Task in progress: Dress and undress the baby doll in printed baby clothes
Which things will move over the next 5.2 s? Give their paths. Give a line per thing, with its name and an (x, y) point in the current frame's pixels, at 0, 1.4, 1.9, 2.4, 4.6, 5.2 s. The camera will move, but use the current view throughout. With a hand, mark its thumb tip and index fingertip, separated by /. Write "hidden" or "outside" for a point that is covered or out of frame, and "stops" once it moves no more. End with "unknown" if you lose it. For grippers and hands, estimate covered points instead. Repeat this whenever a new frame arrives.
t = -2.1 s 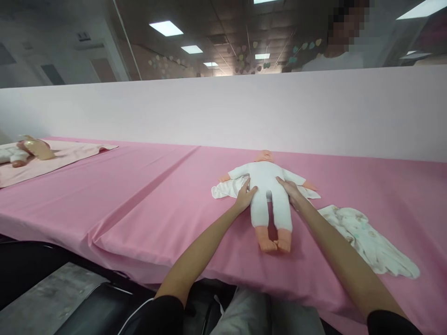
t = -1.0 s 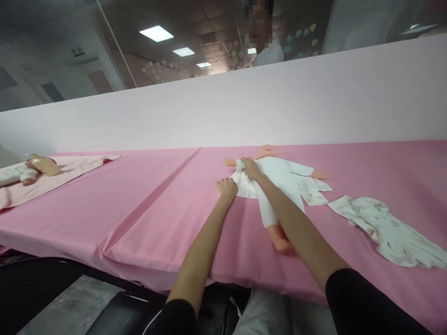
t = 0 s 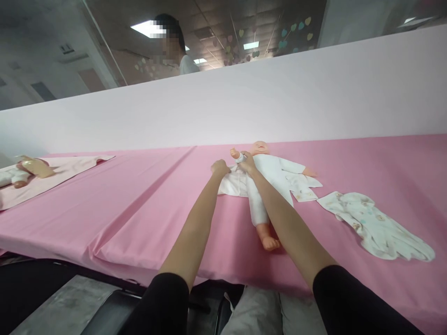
white printed baby shirt: hidden (237, 185) (243, 185) (242, 186) (249, 177) (249, 176)
right hand: (239, 163)/(239, 154) (241, 177)/(239, 169) (282, 182)/(288, 181) (280, 186)/(281, 183) (277, 181)/(270, 187) (281, 182)/(272, 190)

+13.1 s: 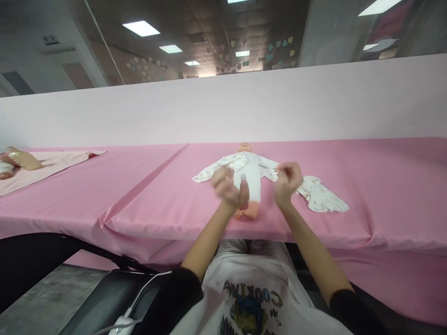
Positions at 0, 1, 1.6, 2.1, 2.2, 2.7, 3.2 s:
right hand: (277, 176)/(273, 176) (267, 174)/(270, 170) (272, 175)/(271, 169) (268, 171)/(268, 170) (268, 172)/(268, 170) (274, 171)/(278, 168) unknown

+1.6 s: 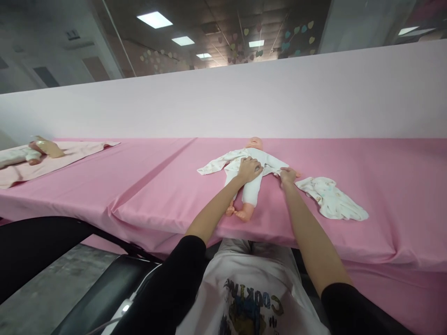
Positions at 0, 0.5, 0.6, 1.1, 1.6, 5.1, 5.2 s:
white printed baby shirt: (240, 161) (240, 161) (240, 161) (244, 159) hidden (276, 173) (278, 173)
left hand: (263, 167)/(260, 170) (262, 166)/(262, 169) (262, 166)/(262, 169) (262, 165)/(260, 169) (276, 163)/(282, 160) unknown

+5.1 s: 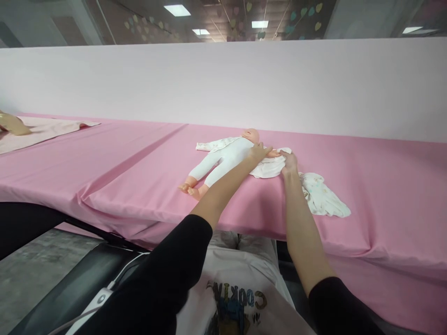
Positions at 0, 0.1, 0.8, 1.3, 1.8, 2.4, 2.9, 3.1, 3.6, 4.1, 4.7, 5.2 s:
baby doll with white cloth body: hidden hidden (230, 154) (232, 157) (238, 157) (246, 158) stops
white printed baby shirt: (266, 167) (268, 167) (261, 163) (249, 153) (248, 152) (247, 150) stops
right hand: (280, 151)/(283, 150) (278, 152)/(284, 149) (260, 163)/(258, 157) (245, 162)/(245, 157) (251, 159)/(248, 158) (269, 143)/(266, 144) (243, 154)/(237, 147) (245, 159)/(241, 151) (255, 160)/(253, 146) (247, 161)/(242, 158) (270, 159)/(268, 152) (263, 152)/(258, 146)

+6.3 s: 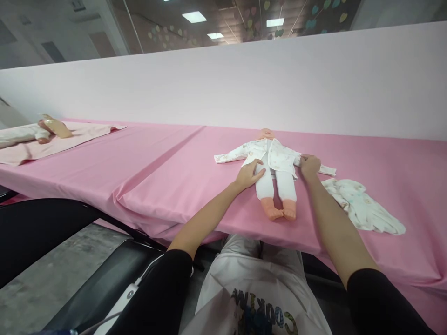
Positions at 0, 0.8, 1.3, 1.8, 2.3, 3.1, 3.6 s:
right hand: (303, 159)/(301, 157) (296, 160)/(290, 156) (292, 166)/(289, 160) (284, 157)/(283, 157) (287, 163)/(286, 160) (291, 165)/(287, 161) (291, 165)/(286, 161)

